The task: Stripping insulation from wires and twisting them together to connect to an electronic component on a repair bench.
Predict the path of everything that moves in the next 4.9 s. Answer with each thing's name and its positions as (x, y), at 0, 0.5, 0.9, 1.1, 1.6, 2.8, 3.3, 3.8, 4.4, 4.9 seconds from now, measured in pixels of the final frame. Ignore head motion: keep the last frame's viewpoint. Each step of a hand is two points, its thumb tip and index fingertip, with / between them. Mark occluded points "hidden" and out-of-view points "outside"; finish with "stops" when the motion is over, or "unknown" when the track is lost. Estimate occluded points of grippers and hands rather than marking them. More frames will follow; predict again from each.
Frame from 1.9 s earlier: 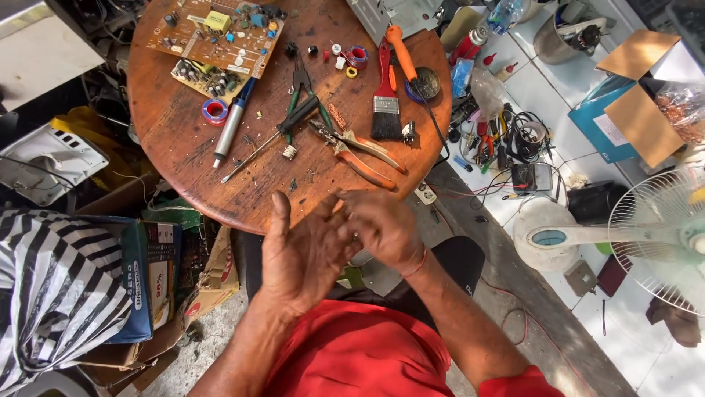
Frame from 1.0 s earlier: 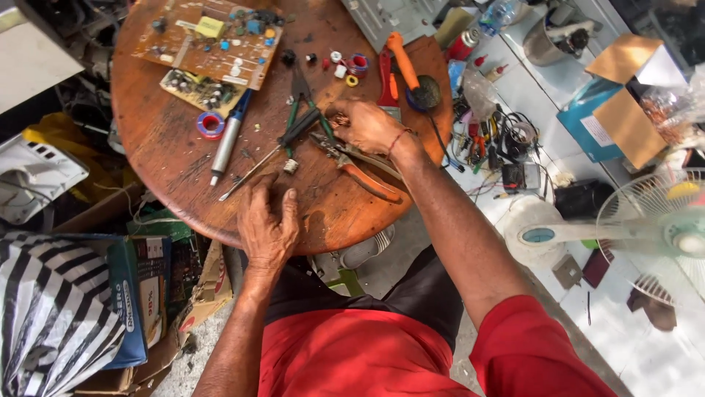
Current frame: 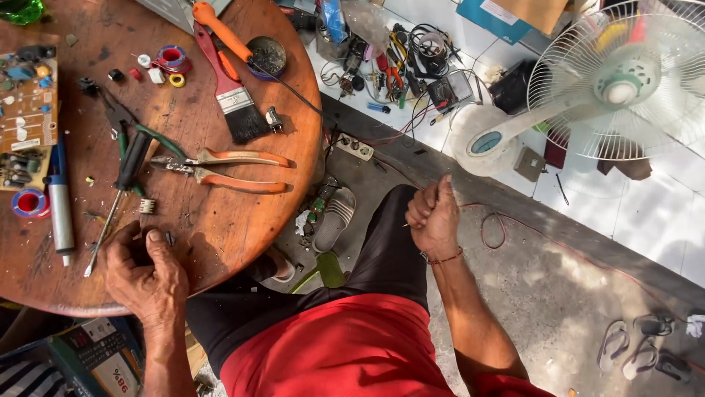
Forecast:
small black transformer with copper windings: (274, 120) (274, 120) (274, 120) (274, 120) (274, 120) (274, 120) (274, 120) (274, 120) (251, 159) (216, 242)
bundle of copper wire: (349, 164) (420, 179) (435, 232) (426, 253) (453, 208) (440, 215) stops
left hand: (152, 233)/(138, 225) (158, 230)/(140, 227) (157, 228)/(141, 225) (157, 230)/(142, 225) (159, 228)/(136, 219) (150, 220)/(132, 206) (126, 101)/(103, 83) (198, 252)/(181, 238) (202, 262)/(183, 236) (213, 259)/(206, 231)
right hand: (450, 175)/(433, 206) (433, 170)/(422, 157) (439, 222)/(433, 223) (426, 248)/(425, 246) (442, 244)/(450, 245) (377, 225)/(375, 212) (375, 227)/(375, 217) (341, 172)/(335, 171) (257, 152)/(245, 149) (227, 237)/(215, 217)

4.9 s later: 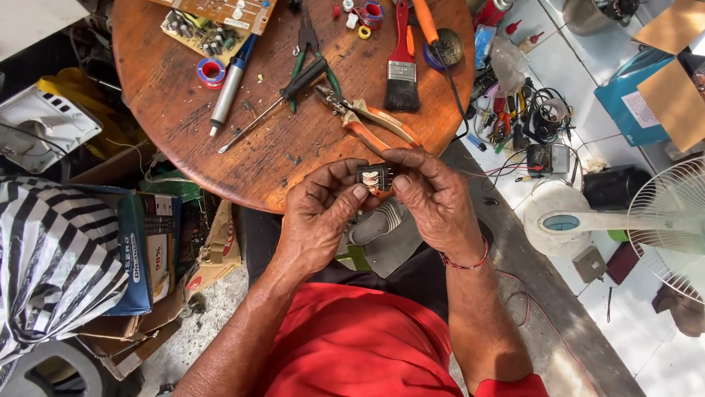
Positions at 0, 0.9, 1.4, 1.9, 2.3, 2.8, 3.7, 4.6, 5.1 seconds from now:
orange-handled pliers: (359, 116) (359, 116) (359, 116) (359, 116) (359, 116) (363, 114) (371, 210) (361, 260) (359, 278)
small black transformer with copper windings: (374, 178) (352, 189) (351, 190) (350, 192) (317, 203) (279, 196) (305, 198) (302, 222) (290, 229)
left hand: (366, 190)/(365, 164) (347, 203)/(338, 176) (342, 199)/(345, 169) (350, 204)/(347, 175) (323, 213)/(311, 198) (291, 206)/(274, 180) (307, 202)/(297, 182) (267, 178)/(309, 210) (270, 168)/(301, 228)
right hand: (391, 177)/(386, 156) (362, 197)/(360, 172) (359, 200)/(361, 172) (363, 195)/(362, 173) (355, 177)/(355, 161) (362, 134)/(377, 103) (386, 241)/(385, 187) (371, 280)/(354, 238) (356, 317)/(334, 293)

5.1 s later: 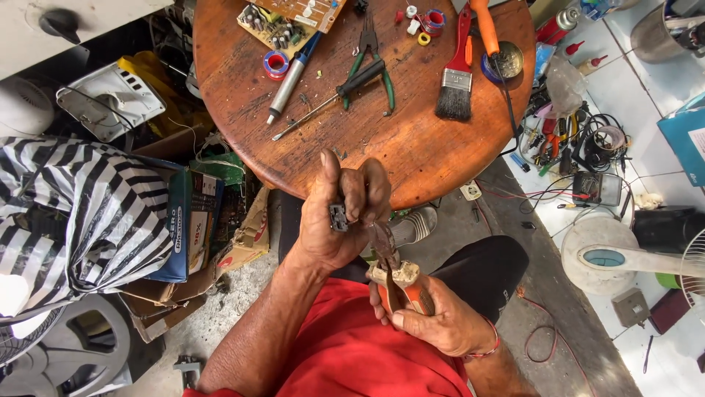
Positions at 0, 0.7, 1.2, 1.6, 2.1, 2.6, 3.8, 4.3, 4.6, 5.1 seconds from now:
orange-handled pliers: (395, 277) (415, 250) (411, 240) (407, 253) (407, 264) (422, 259) (429, 248) (428, 247) (445, 259) (450, 260)
small black transformer with copper windings: (339, 217) (352, 201) (358, 213) (365, 216) (371, 203) (376, 213) (377, 215) (374, 216) (372, 244) (353, 184)
left hand: (330, 156)/(350, 218) (311, 155)/(351, 186) (319, 181)/(356, 201) (329, 178)/(366, 204) (367, 196)/(384, 167) (387, 218)/(386, 204) (388, 217)/(389, 225) (384, 224)/(385, 228) (382, 251)/(389, 258) (341, 163)/(358, 170)
right hand: (390, 314)/(369, 288) (414, 277)/(429, 223) (417, 271)/(438, 215) (413, 282)/(413, 227) (395, 297)/(388, 283) (410, 301)/(398, 284) (419, 273)/(433, 223) (432, 273)/(435, 224) (445, 264)/(452, 227) (432, 281)/(427, 245)

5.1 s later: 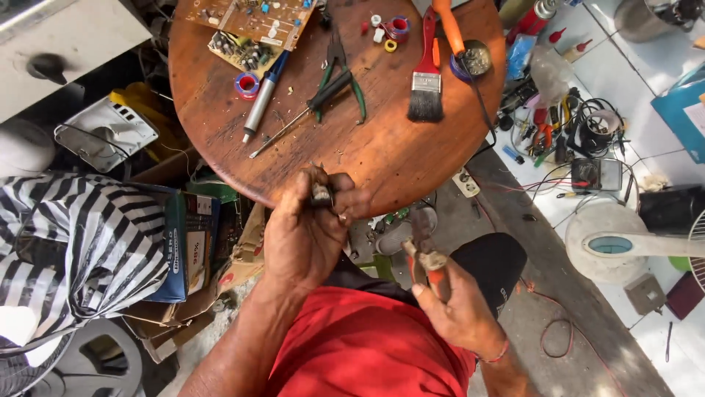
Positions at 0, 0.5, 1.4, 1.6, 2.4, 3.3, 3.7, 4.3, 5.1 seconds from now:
orange-handled pliers: (426, 262) (395, 248) (388, 267) (423, 283) (414, 270) (405, 249) (403, 258) (402, 281) (408, 273)
small black transformer with copper windings: (321, 195) (332, 211) hidden hidden (349, 208) (337, 233) (344, 239) (357, 219) (354, 231)
left hand: (307, 176)/(325, 181) (304, 199)/(329, 194) (305, 190)/(329, 201) (224, 179)/(237, 179) (347, 223)/(356, 189) (313, 205)/(345, 222) (317, 204)/(348, 227) (368, 222)/(372, 218) (372, 226)/(371, 230)
right hand: (415, 284)/(409, 249) (395, 266)/(413, 226) (397, 293)/(401, 245) (434, 312)/(434, 261) (403, 290)/(412, 241) (426, 269)/(424, 224) (419, 283)/(418, 236) (392, 308)/(384, 293) (399, 305)/(394, 290)

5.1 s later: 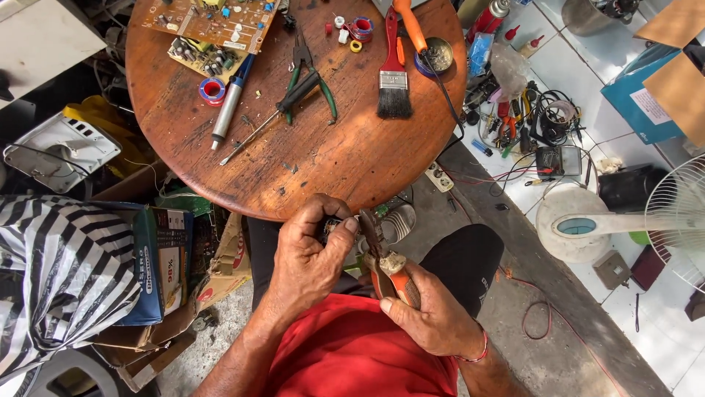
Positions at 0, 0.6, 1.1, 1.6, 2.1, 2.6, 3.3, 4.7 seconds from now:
orange-handled pliers: (389, 266) (388, 267) (389, 267) (399, 284) (403, 264) (412, 249) (393, 246) (388, 280)
small black transformer with copper windings: (332, 227) (332, 232) (333, 232) (330, 222) (328, 212) (334, 223) (335, 229) (340, 233)
left hand: (349, 221)/(349, 225) (350, 225)/(348, 229) (350, 225)/(354, 236) (345, 260)/(344, 267) (329, 224)/(334, 178) (338, 236)/(339, 214) (354, 244)/(342, 221) (337, 238)/(342, 222)
right hand: (382, 297)/(376, 284) (381, 293)/(382, 243) (383, 290)/(379, 240) (403, 318)/(380, 295) (397, 290)/(392, 246) (410, 274)/(425, 224) (409, 265)/(409, 223) (380, 308)/(370, 301)

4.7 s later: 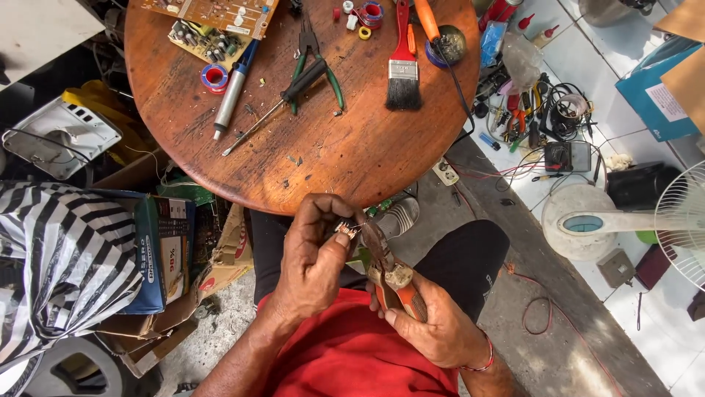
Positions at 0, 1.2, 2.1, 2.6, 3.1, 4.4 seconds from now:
orange-handled pliers: (393, 278) (395, 262) (416, 258) (360, 120) (361, 122) (367, 228)
small black transformer with copper windings: (346, 230) (340, 230) (301, 221) (307, 196) (285, 164) (323, 193)
left hand: (342, 235)/(348, 219) (354, 225)/(357, 232) (300, 231)/(316, 214) (310, 212)/(303, 177) (274, 177)/(282, 150) (323, 202)/(322, 185)
right hand: (385, 306)/(374, 299) (391, 283)/(398, 234) (409, 281)/(404, 234) (361, 147)/(370, 105) (361, 148)/(376, 105) (372, 253)/(371, 224)

